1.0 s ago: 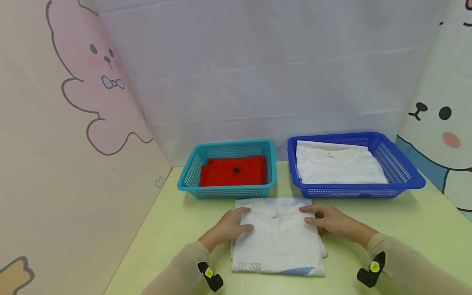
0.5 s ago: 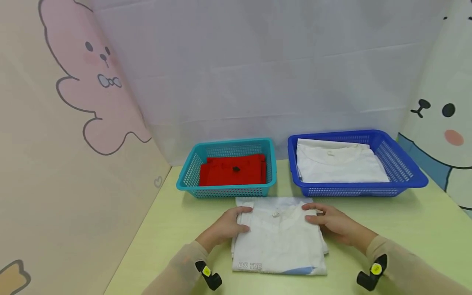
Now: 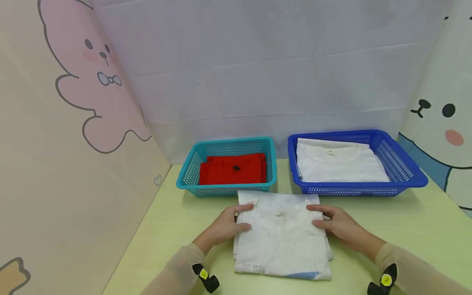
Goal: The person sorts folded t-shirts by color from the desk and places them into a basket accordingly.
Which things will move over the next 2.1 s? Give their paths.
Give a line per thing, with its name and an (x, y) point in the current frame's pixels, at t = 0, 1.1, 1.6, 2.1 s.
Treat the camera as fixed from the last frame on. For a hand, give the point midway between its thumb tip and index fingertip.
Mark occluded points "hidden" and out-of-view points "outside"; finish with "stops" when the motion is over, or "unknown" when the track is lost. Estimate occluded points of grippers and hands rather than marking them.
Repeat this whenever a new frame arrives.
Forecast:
folded white t-shirt with blue print: (282, 234) (327, 162) (345, 143) (344, 150)
left hand: (252, 216) (288, 151) (306, 133) (308, 141)
right hand: (308, 214) (363, 146) (375, 123) (370, 130)

